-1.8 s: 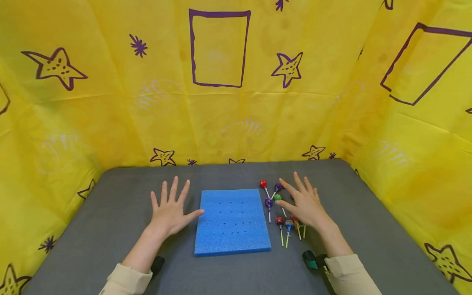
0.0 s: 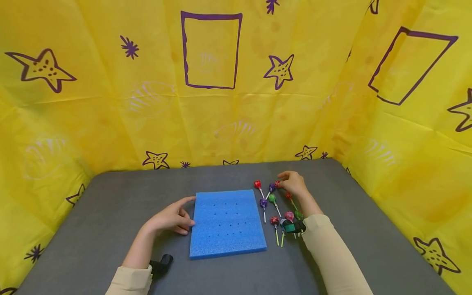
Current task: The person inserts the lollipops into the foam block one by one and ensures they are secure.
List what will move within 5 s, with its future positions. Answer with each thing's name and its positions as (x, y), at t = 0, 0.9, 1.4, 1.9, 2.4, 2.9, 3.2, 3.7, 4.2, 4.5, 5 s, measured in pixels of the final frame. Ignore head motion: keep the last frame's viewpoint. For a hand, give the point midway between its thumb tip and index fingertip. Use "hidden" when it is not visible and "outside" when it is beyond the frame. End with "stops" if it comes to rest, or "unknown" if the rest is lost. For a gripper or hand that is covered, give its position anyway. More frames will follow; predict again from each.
red lollipop: (278, 184) (278, 185) (278, 184) (280, 180) (277, 173) (263, 171) (254, 173) (237, 178) (226, 183) (221, 186) (216, 190)
right hand: (276, 181) (276, 185) (275, 187) (277, 181) (273, 173) (259, 169) (250, 171) (234, 177) (222, 182) (217, 185) (212, 189)

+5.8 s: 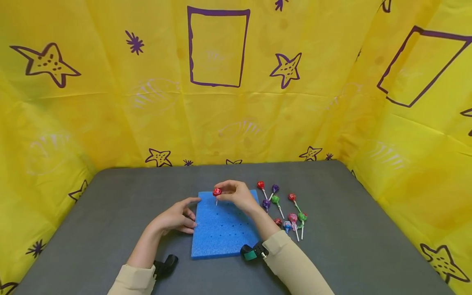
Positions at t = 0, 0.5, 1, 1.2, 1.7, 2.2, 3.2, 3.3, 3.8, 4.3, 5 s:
right hand: (212, 193) (212, 193) (212, 193) (212, 192) (213, 191) (218, 188) (260, 173) (262, 173) (272, 176) (274, 182) (273, 185)

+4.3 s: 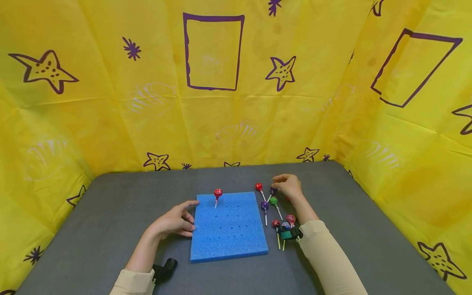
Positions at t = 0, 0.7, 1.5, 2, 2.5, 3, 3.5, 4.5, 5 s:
purple lollipop: (271, 193) (271, 192) (272, 192) (272, 191) (273, 189) (274, 186) (270, 180) (256, 180) (248, 183)
right hand: (271, 183) (271, 187) (271, 187) (270, 187) (271, 185) (272, 182) (268, 176) (252, 177) (244, 180)

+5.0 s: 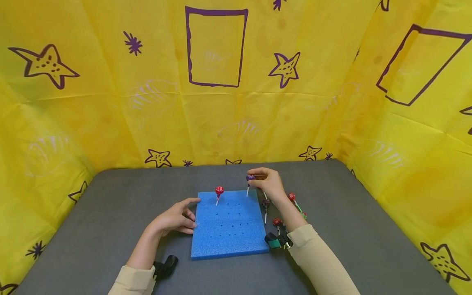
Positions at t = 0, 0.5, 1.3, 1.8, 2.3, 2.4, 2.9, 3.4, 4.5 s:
purple lollipop: (250, 181) (242, 183) (233, 188) (231, 189) (230, 191) stops
right hand: (245, 178) (239, 181) (229, 185) (227, 187) (226, 190) (226, 190) (225, 192) (224, 192) (239, 180)

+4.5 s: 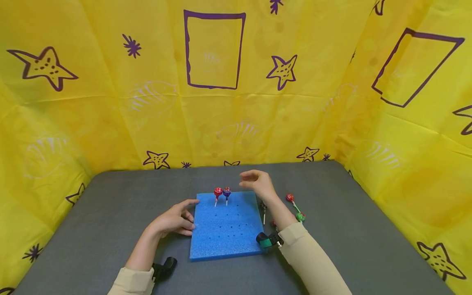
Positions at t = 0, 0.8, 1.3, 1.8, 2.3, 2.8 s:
right hand: (238, 181) (254, 175) (257, 178) (256, 183) stops

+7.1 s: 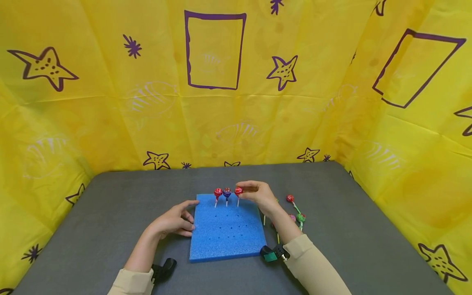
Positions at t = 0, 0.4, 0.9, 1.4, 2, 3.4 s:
right hand: (235, 192) (235, 193) (235, 194) (236, 193) (244, 189) (287, 187)

